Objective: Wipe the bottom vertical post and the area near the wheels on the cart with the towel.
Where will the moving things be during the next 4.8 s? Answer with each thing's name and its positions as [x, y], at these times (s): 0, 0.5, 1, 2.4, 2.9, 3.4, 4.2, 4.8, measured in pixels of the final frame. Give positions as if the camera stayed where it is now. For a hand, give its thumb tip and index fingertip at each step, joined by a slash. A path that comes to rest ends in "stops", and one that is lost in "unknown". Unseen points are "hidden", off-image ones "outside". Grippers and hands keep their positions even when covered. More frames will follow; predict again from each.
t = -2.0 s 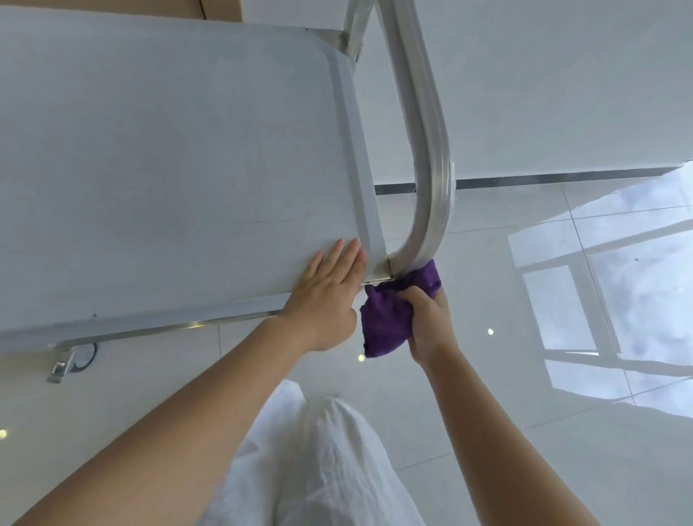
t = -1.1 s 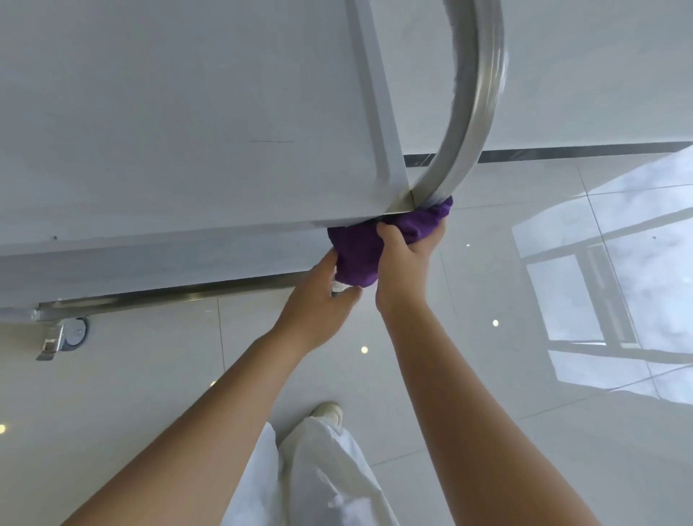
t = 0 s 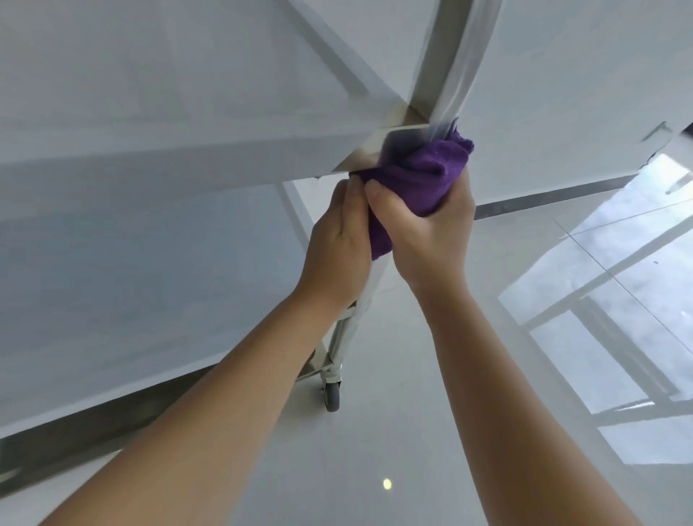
purple towel: [417, 182] [400, 185] [375, 267] hidden hidden [381, 284] [309, 328] [297, 323]
left hand: [354, 176]/[385, 165] [351, 188]/[372, 185] [338, 267]/[354, 271] [337, 330]/[329, 271] [342, 322]/[328, 269] [336, 322]/[319, 258] [233, 353]/[228, 294] [175, 351]/[160, 295]
right hand: [371, 187]/[405, 163] [359, 200]/[398, 166] [339, 280]/[380, 253] unknown

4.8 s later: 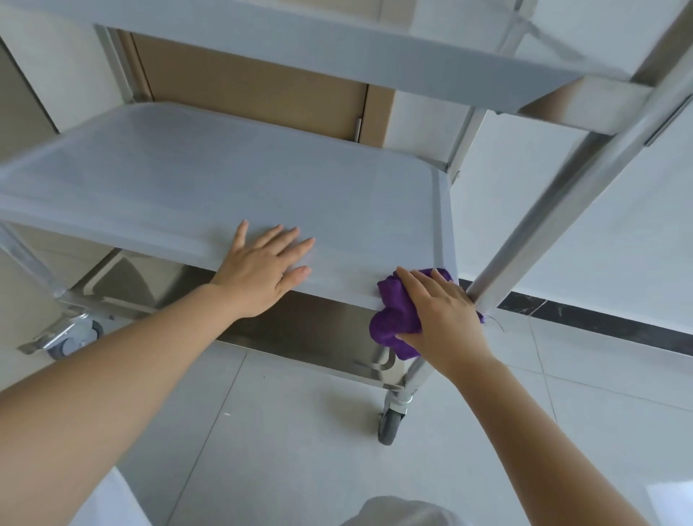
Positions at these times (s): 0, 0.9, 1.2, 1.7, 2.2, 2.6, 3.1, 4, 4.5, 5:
purple towel: [403, 308] [323, 284] [320, 289] [275, 275] [243, 269] [220, 263] [139, 241] [90, 234] [35, 220] [4, 216]
left hand: [307, 264]/[312, 228] [307, 279]/[305, 221] [217, 249]/[232, 221] [214, 249]/[223, 227] [123, 229]/[140, 201] [107, 240]/[111, 214] [73, 223]/[91, 193] outside outside outside
right hand: [395, 333]/[400, 275] [306, 312]/[317, 260] [305, 308]/[314, 255] [260, 302]/[273, 249] [225, 290]/[241, 235] [204, 284]/[220, 234] [121, 262]/[139, 216] [72, 250]/[90, 201] [27, 247]/[34, 200] [9, 245]/[4, 192]

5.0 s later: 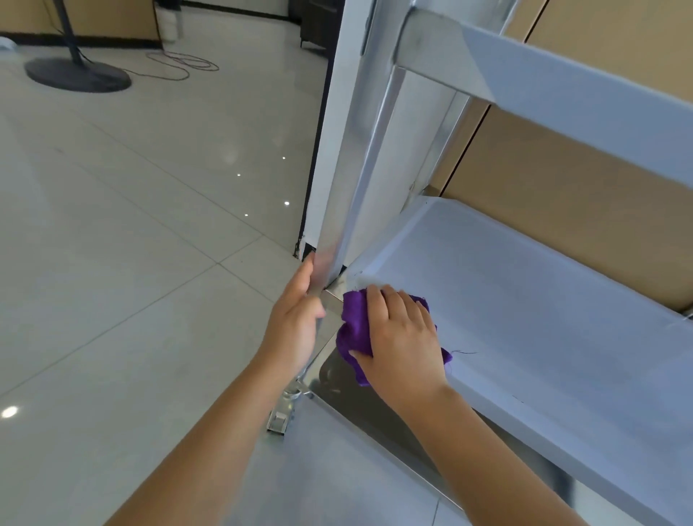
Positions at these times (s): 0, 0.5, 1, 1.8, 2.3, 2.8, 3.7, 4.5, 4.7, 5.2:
purple towel: [362, 329] [336, 309] [347, 291] [346, 274] [372, 238] [366, 269] [349, 227] [372, 102] [371, 104] [347, 199]
left hand: [320, 309]/[322, 248] [317, 318]/[338, 257] [358, 314]/[304, 276] [397, 318]/[353, 293] [397, 322]/[348, 303] [416, 337]/[349, 276] [325, 183]/[329, 194] [342, 70]/[360, 93] [318, 65]/[356, 115] [303, 169]/[336, 193]
right hand: [354, 362]/[372, 303] [310, 309]/[320, 269] [327, 290]/[330, 267] [335, 243]/[347, 268] [371, 215]/[374, 229] [378, 263]/[373, 262] [397, 226]/[386, 198] [349, 70]/[375, 81] [345, 85]/[369, 96] [317, 192]/[343, 197]

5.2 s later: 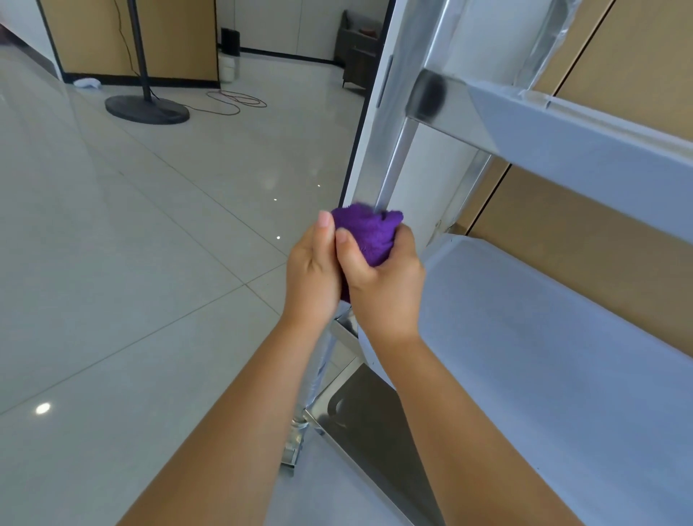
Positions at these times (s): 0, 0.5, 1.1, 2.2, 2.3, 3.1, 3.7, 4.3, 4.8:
purple towel: [366, 236] [341, 298] [365, 176] [335, 275] [332, 275] [315, 352] [320, 350] [312, 384] [300, 397]
left hand: [326, 207]/[357, 230] [297, 280]/[304, 299] [361, 70]/[400, 143] [320, 254]/[341, 272] [318, 257]/[337, 272] [296, 309]/[326, 321] [311, 320]/[324, 326] [286, 358]/[310, 376] [279, 372]/[301, 383]
right hand: [337, 229]/[362, 234] [320, 289]/[348, 285] [382, 193]/[372, 188] [348, 335]/[373, 291] [352, 318]/[375, 276] [311, 378]/[324, 329] [301, 358]/[299, 332] [298, 397]/[309, 384] [286, 411]/[301, 377]

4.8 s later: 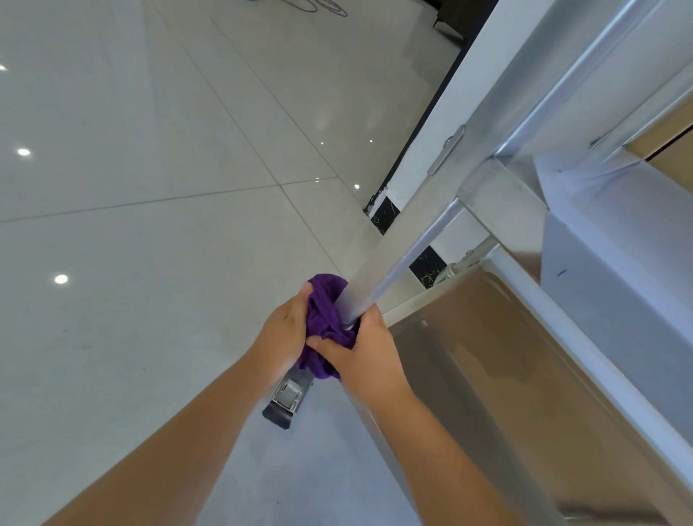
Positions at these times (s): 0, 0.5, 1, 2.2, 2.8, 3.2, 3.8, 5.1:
purple towel: [327, 323] [362, 357] [414, 261] [345, 331] [387, 380] [376, 339] [375, 326] [408, 305]
left hand: [306, 279]/[332, 306] [371, 311]/[361, 326] [381, 234]/[368, 211] [329, 332]/[325, 320] [336, 360]/[318, 383] [344, 392]/[327, 406] [372, 358]/[366, 363] [374, 370]/[367, 323]
right hand: [303, 335]/[334, 297] [339, 396]/[350, 338] [458, 268]/[469, 251] [353, 341]/[353, 342] [417, 327]/[435, 305] [348, 352]/[357, 308] [373, 306]/[375, 316] [405, 279]/[405, 287]

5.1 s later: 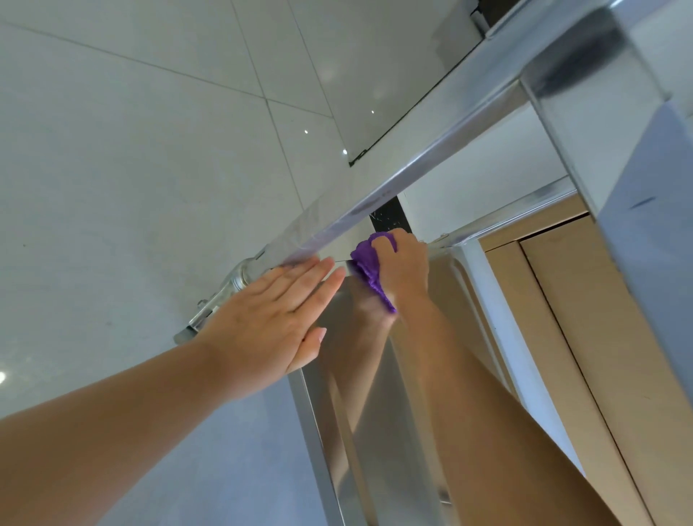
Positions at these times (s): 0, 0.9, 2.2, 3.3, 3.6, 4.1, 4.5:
purple towel: [371, 266] [309, 289] [331, 366] [348, 403] [371, 451] outside outside
left hand: [318, 319]/[324, 268] [245, 330]/[279, 249] [298, 415]/[306, 330] [289, 445]/[357, 336] [288, 461]/[370, 376] [295, 487]/[374, 397] [310, 524]/[387, 437]
right hand: [378, 237]/[374, 248] [291, 287]/[326, 252] [286, 388]/[346, 315] [290, 415]/[380, 367] [307, 467]/[393, 424] outside/[418, 497] outside

